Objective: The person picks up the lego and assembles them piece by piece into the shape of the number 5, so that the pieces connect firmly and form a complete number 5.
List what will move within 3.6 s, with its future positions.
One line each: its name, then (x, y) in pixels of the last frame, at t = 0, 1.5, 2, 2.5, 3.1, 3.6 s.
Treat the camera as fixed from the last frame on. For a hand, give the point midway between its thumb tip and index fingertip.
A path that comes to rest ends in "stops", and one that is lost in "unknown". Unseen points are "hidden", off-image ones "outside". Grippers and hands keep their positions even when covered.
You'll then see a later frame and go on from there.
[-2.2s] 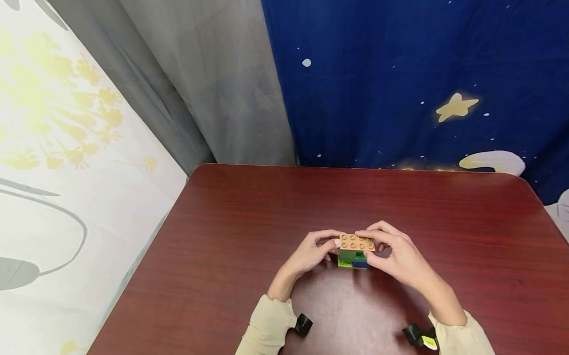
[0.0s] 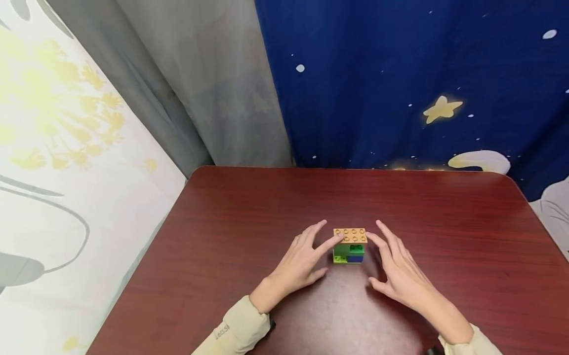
multicolored lego number 5: (349, 247) (348, 231) stops
left hand: (330, 254) (334, 231) stops
right hand: (365, 257) (353, 232) (354, 230) (354, 231) (356, 232) (351, 242)

